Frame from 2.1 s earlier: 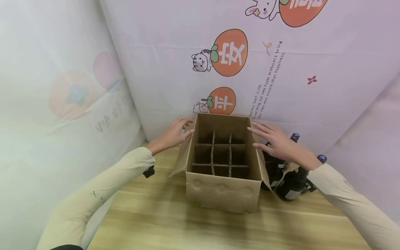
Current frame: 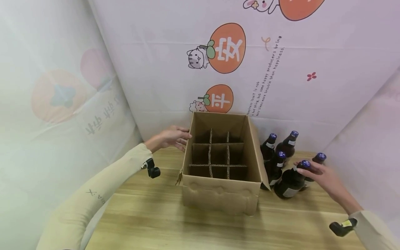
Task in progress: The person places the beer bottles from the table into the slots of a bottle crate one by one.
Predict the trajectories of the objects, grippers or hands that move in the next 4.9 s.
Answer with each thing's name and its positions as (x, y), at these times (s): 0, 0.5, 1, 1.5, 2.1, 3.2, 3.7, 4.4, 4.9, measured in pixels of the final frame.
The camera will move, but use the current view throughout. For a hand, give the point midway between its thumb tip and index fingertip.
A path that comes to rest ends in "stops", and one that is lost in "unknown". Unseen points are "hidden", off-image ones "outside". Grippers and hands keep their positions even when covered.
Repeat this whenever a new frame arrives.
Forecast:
brown beer bottle with blue cap: (291, 182) (290, 181) (289, 182) (291, 182) (298, 176) (316, 147) (302, 133) (276, 118) (253, 117)

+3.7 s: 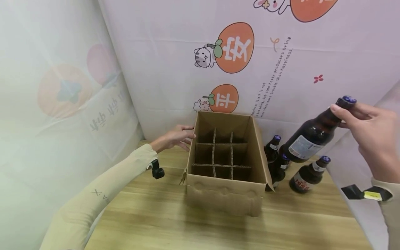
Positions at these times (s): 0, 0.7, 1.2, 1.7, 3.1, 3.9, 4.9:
brown beer bottle with blue cap: (312, 135) (286, 120) (263, 119) (243, 113) (219, 121) (211, 124) (207, 132)
right hand: (339, 105) (304, 90) (273, 89) (252, 85) (223, 97) (218, 99) (211, 120)

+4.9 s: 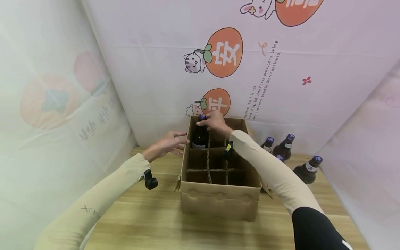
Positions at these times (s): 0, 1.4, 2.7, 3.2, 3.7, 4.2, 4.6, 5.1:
right hand: (203, 124) (203, 136) (227, 130) (238, 128) (245, 128) (258, 131) (263, 141) (274, 161)

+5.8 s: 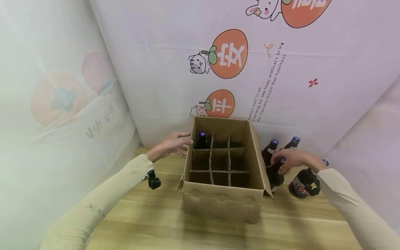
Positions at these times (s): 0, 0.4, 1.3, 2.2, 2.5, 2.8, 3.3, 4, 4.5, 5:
right hand: (280, 169) (279, 167) (280, 168) (283, 167) (281, 166) (284, 165) (282, 163) (289, 156) (293, 150) unknown

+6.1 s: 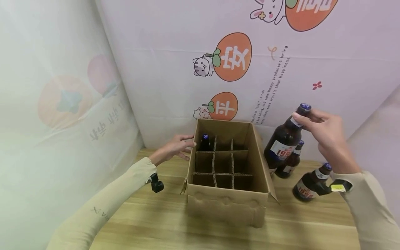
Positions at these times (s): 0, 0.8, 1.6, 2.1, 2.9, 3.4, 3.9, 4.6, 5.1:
brown beer bottle with blue cap: (284, 141) (277, 125) (258, 125) (241, 130) (227, 129) (225, 132) (224, 138) (224, 144) (224, 143)
right hand: (301, 112) (290, 98) (266, 96) (247, 103) (231, 107) (228, 110) (228, 123) (229, 141) (228, 140)

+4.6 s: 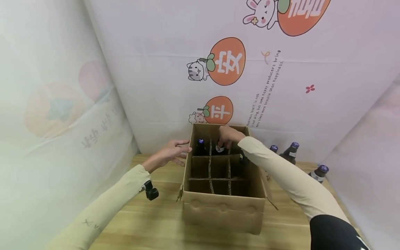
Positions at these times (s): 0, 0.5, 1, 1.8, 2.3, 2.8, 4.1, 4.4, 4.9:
right hand: (225, 145) (224, 143) (223, 139) (230, 134) (235, 132) (247, 127) (273, 139) (273, 144) (273, 149)

